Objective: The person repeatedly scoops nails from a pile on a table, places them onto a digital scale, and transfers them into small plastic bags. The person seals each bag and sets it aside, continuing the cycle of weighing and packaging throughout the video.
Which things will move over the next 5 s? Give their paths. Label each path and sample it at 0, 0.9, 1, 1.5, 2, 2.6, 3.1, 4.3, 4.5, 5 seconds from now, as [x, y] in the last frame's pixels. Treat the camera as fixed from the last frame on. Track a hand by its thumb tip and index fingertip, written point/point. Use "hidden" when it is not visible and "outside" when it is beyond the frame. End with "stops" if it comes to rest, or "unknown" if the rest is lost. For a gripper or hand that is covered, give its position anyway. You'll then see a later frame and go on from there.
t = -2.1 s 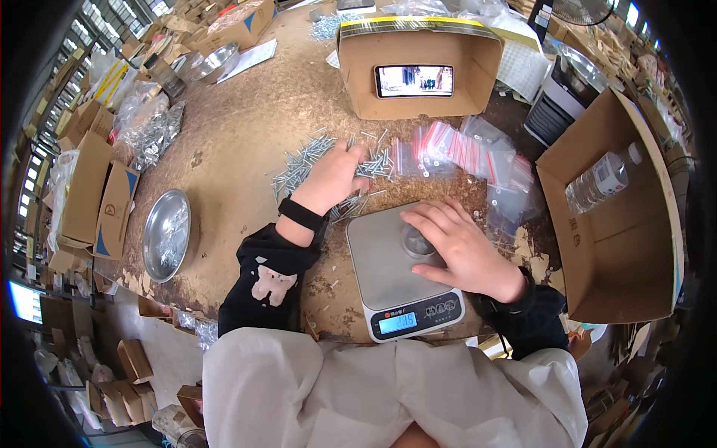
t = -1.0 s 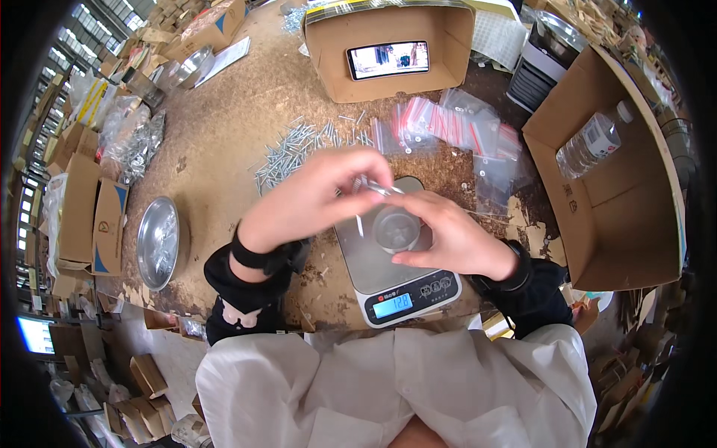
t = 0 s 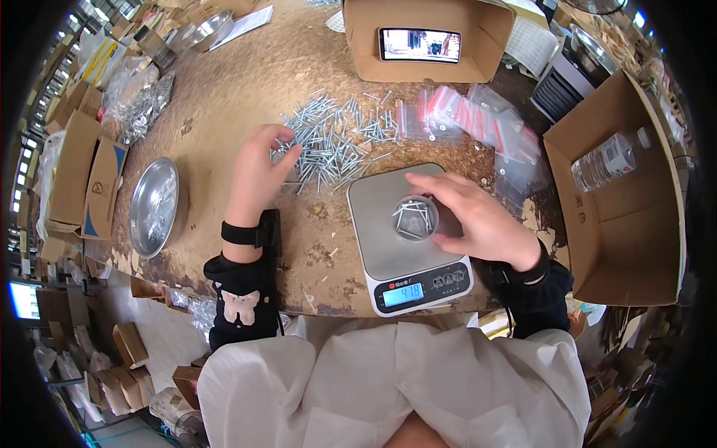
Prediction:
small bunch of silver nails: [283, 147] [305, 156] [304, 157] [304, 163] [300, 158] [288, 167] [292, 160] [291, 167] [298, 165] [299, 166]
left hand: [297, 148]/[289, 135] [305, 168]/[301, 150] [304, 168]/[300, 153] [304, 165]/[307, 162] [305, 162]/[306, 157] [302, 174]/[302, 172] [299, 169]/[298, 167] [296, 172]/[295, 171] [300, 179]/[299, 177] [306, 168]/[308, 164]
right hand: [439, 236]/[412, 179] [429, 235]/[420, 197] [427, 243]/[412, 205] [431, 239]/[418, 207] [426, 226]/[422, 197] [492, 290]/[487, 219] [482, 286]/[478, 220] unknown

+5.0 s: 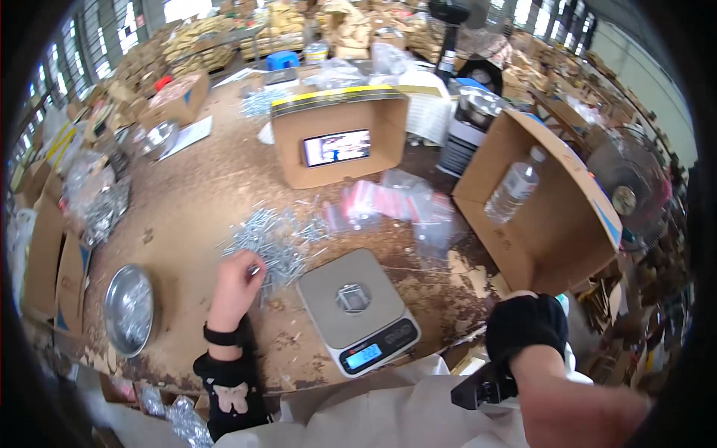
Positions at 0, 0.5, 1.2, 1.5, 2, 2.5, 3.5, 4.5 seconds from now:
small clear zip bag: hidden hidden hidden hidden hidden [432, 248] [394, 232] [380, 312]
small bunch of silver nails: [253, 271] [258, 268] [350, 293] stops
left hand: [259, 272]/[259, 268] [266, 269]/[266, 265] [351, 299]/[350, 293] [312, 277]/[309, 267] [336, 291]/[329, 287] [256, 279]/[245, 266] [350, 294]/[347, 273] [366, 331]/[366, 317]

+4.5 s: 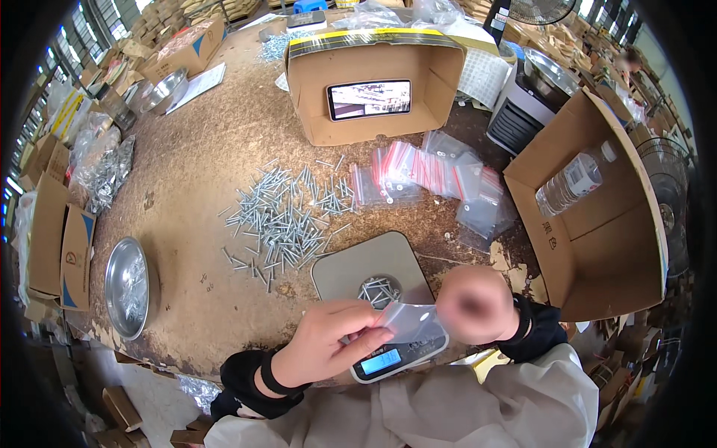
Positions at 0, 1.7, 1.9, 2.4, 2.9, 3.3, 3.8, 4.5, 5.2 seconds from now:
small clear plastic cup: [380, 293] [380, 293] [380, 293] [380, 293] [381, 293] [425, 313] [408, 326] [398, 289] [398, 289]
small clear zip bag: [410, 323] [397, 364] [375, 353] [316, 294] [313, 284] [365, 307] [383, 329] [388, 367] [407, 350]
bunch of silver nails: [379, 292] [379, 292] [379, 292] [379, 292] [382, 294] [423, 310] [383, 329] [388, 369] [407, 350]
small bunch of silver nails: [379, 291] [379, 291] [379, 291] [379, 291] [381, 293] [422, 310] [383, 329] [388, 369] [407, 350]
left hand: [390, 345]/[392, 326] [419, 383]/[429, 321] [393, 391]/[408, 322] [351, 313]/[329, 252] [341, 296]/[326, 245] [381, 319]/[377, 265] [410, 348]/[413, 308] [413, 407]/[417, 298] [400, 358]/[396, 355]
right hand: [436, 312]/[441, 309] [412, 383]/[420, 372] [421, 363]/[407, 354] [406, 322]/[394, 246] [394, 317]/[373, 254] [417, 338]/[416, 254] [412, 351]/[388, 264] [397, 362]/[397, 361] [404, 356]/[409, 346]

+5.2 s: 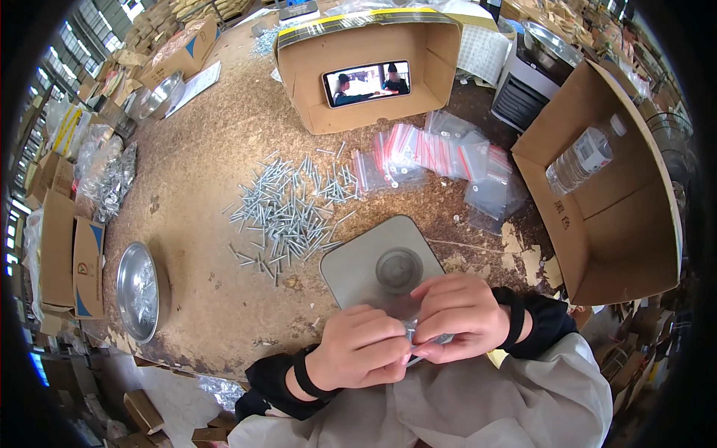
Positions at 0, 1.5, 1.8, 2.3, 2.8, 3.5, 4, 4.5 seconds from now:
small clear zip bag: hidden hidden hidden hidden hidden hidden [477, 202] [469, 215]
bunch of silver nails: hidden [281, 229] [287, 222] [279, 216] [367, 264] [398, 284] stops
left hand: [409, 350]/[405, 346] [293, 249]/[277, 212] [289, 236]/[281, 217] [282, 223]/[271, 219] [362, 270]/[358, 251] [388, 304]/[388, 283] [332, 271]/[319, 254] [362, 274]/[353, 262]
right hand: [413, 347]/[418, 337] [421, 302]/[421, 294] [418, 305]/[413, 296] [422, 292]/[419, 280] [405, 309]/[387, 259] [407, 311]/[396, 248] [477, 204]/[490, 200] [467, 206]/[476, 205]

